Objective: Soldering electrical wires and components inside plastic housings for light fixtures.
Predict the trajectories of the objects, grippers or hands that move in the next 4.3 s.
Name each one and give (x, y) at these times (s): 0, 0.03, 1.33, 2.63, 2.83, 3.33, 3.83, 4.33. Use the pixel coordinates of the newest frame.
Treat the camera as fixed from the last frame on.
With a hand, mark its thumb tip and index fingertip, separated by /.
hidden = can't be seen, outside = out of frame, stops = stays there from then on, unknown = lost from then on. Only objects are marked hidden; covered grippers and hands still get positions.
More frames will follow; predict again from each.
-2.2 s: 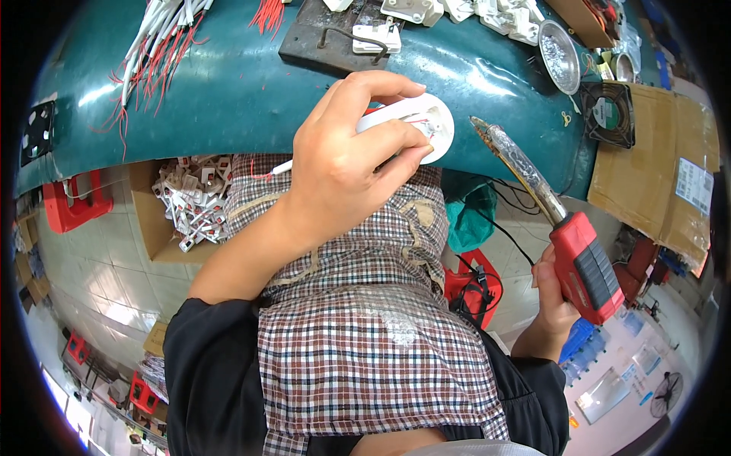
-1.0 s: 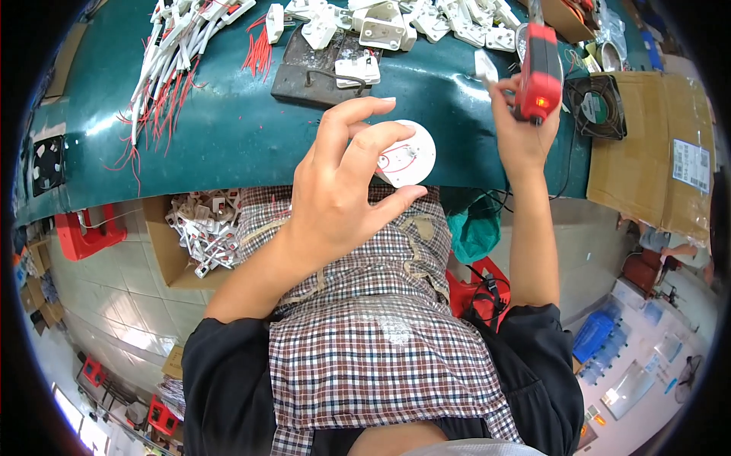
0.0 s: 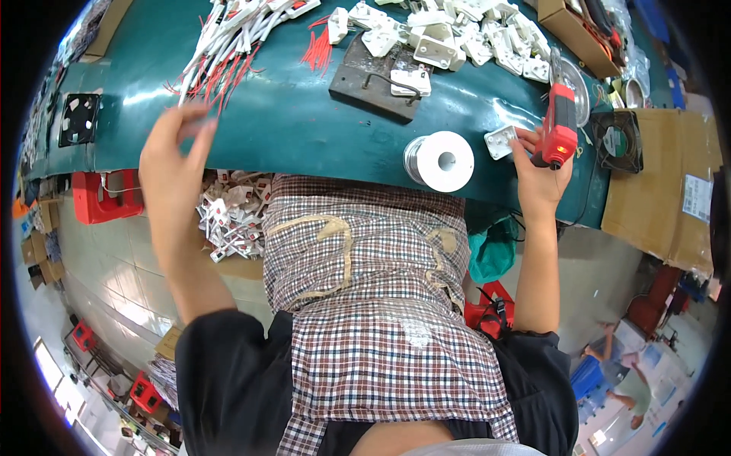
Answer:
red soldering gun: (560, 112) (558, 111) (490, 101) (552, 137) (554, 132) (551, 137) (564, 136) (541, 138)
white plastic plug base: (500, 142) (499, 142) (450, 166) stops
white switch housing with stem and red wires: hidden hidden (286, 59) (429, 151) (432, 150) (433, 158) (410, 156) (416, 187)
left hand: (204, 140)/(193, 121) (210, 110)/(200, 93) (249, 65)/(282, 48) (419, 178)/(431, 121) (419, 177)/(436, 121) (424, 188)/(435, 137) (442, 186)/(433, 145) (439, 188)/(430, 160)
right hand: (510, 139)/(539, 126) (511, 139)/(540, 126) (471, 146)/(496, 114) (456, 162)/(505, 129) (458, 156)/(507, 120) (450, 172)/(497, 130) (468, 172)/(513, 126) (461, 186)/(495, 141)

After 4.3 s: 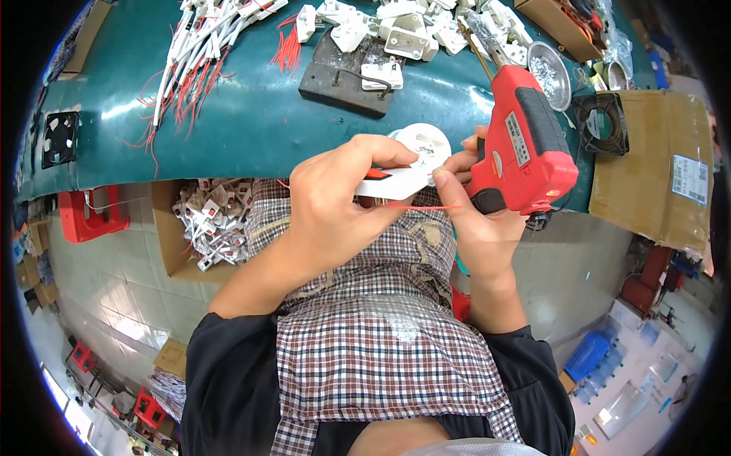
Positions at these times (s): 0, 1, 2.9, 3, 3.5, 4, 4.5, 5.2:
red soldering gun: (520, 125) (524, 262) (535, 260) (539, 255) (571, 199) (579, 139) (570, 133) (513, 137)
white switch housing with stem and red wires: (392, 182) (396, 153) (398, 153) (398, 153) (400, 135) (401, 125) (401, 127) (381, 133)
left hand: (415, 182)/(404, 154) (407, 154)/(395, 142) (406, 154)/(397, 143) (406, 153)/(396, 143) (407, 142)/(397, 126) (412, 143)/(406, 118) (412, 141)/(418, 99) (409, 168)/(405, 160)
right hand: (438, 179)/(472, 131) (482, 290)/(489, 272) (487, 281)/(492, 274) (490, 278)/(495, 271) (481, 221)/(520, 182) (457, 157)/(513, 112) (461, 155)/(507, 120) (443, 175)/(454, 157)

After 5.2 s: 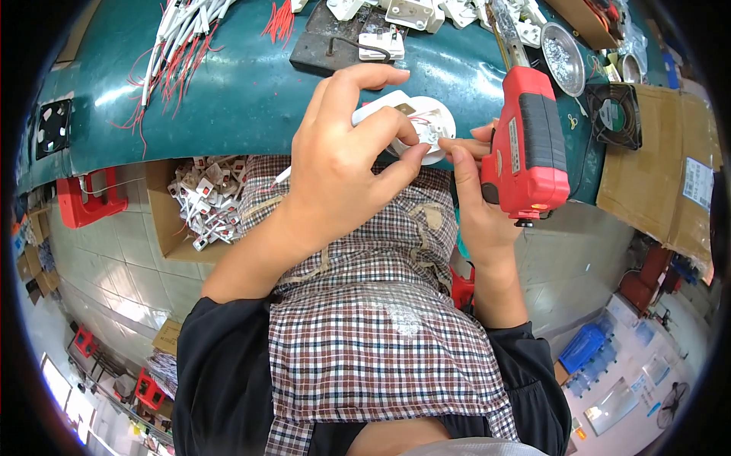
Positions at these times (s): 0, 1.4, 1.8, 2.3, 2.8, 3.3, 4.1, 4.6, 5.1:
red soldering gun: (527, 120) (550, 266) (541, 258) (536, 259) (548, 262) (539, 258) (583, 244) (587, 234) (591, 232)
white switch housing with stem and red wires: (380, 107) (394, 112) (395, 112) (397, 112) (397, 112) (397, 111) (392, 111) (387, 108) (383, 119)
left hand: (411, 147)/(406, 138) (415, 148)/(406, 145) (418, 152)/(408, 145) (419, 152)/(411, 145) (420, 154)/(410, 146) (420, 155)/(412, 146) (420, 154)/(407, 144) (417, 151)/(407, 141) (420, 153)/(427, 102)
right hand: (448, 156)/(461, 137) (509, 292)/(525, 269) (505, 281)/(522, 262) (505, 280)/(523, 269) (517, 282)/(532, 268) (512, 277)/(527, 265) (539, 262)/(548, 254) (547, 251)/(553, 245) (552, 247)/(557, 242)

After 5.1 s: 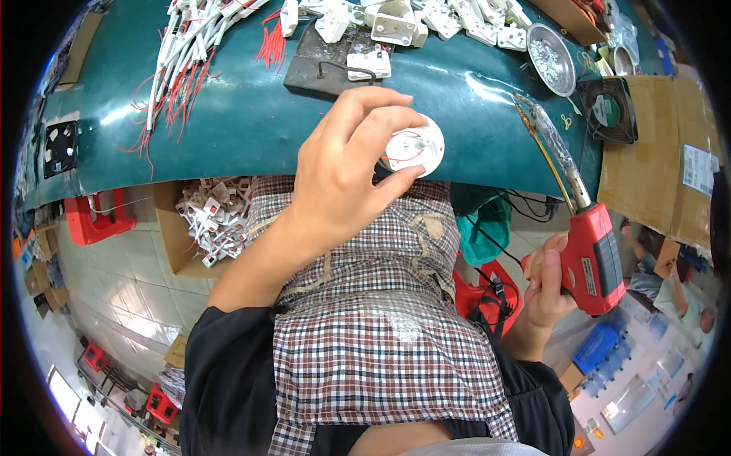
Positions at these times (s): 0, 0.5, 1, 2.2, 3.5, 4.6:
red soldering gun: (588, 230) (591, 219) (606, 202) (580, 156) (583, 151) (618, 178)
white plastic plug base: (410, 147) (181, 196) hidden hidden hidden hidden
white switch housing with stem and red wires: (375, 135) (149, 200) hidden hidden hidden hidden
pile of white plastic plug bases: (434, 18) (434, 18) (434, 18) (467, 40) (485, 31) (448, 24)
left hand: (412, 165)/(413, 116) (188, 213)/(163, 157) (190, 149)/(175, 117) (513, 9)/outside (443, 38)/(463, 31) (424, 67)/(436, 14)
right hand: (549, 248)/(554, 242) (550, 242)/(556, 232) (569, 217)/(568, 211) (570, 169)/(557, 163) (574, 163)/(565, 151) (600, 192)/(594, 172)

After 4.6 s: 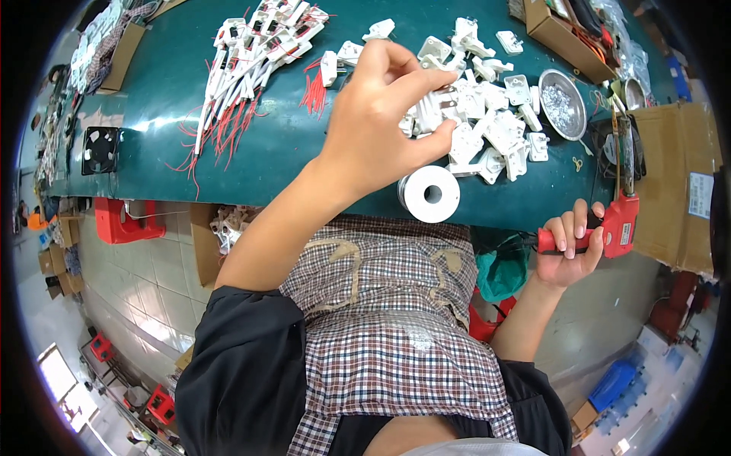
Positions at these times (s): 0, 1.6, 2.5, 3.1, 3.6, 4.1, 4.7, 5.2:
red soldering gun: (619, 214) (622, 216) (610, 166) (580, 158) (543, 155) (545, 166) (551, 288) (524, 292)
white plastic plug base: (432, 111) (434, 197) stops
white switch housing with stem and red wires: hidden (330, 68) (392, 67) (434, 149) (399, 174) (407, 198) (410, 192) (416, 193)
left hand: (442, 124)/(452, 78) (345, 99)/(339, 74) (370, 104)/(363, 77) (420, 184)/(416, 154) (430, 191)/(407, 167) (421, 197)/(402, 178) (423, 189)/(408, 172) (424, 188)/(410, 171)
right hand: (602, 229)/(597, 210) (603, 232)/(597, 214) (496, 197)/(555, 145) (459, 179)/(517, 139) (442, 192)/(487, 147) (473, 204)/(500, 167) (492, 319)/(513, 290) (484, 319)/(490, 304)

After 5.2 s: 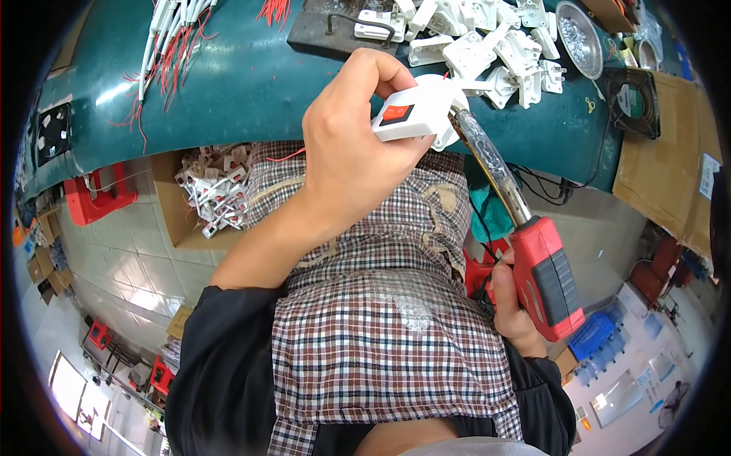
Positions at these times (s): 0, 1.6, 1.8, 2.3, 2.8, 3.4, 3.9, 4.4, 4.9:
red soldering gun: (536, 245) (533, 239) (545, 244) (601, 128) (573, 71) (563, 111) (549, 120) (619, 208) (568, 247)
white switch housing with stem and red wires: (411, 114) (416, 110) (417, 111) (409, 108) (406, 99) (406, 66) (398, 84) stops
left hand: (421, 109)/(403, 85) (422, 110)/(407, 84) (424, 110)/(409, 85) (421, 114)/(403, 85) (419, 122)/(402, 83) (411, 111)/(437, 102) (422, 127)/(417, 118) stops
right hand: (488, 272)/(496, 256) (488, 264)/(496, 256) (492, 273)/(503, 260) (508, 140)/(545, 105) (468, 114)/(503, 70) (464, 124)/(503, 98) (471, 137)/(491, 118) (550, 222)/(578, 189) (526, 279)/(539, 255)

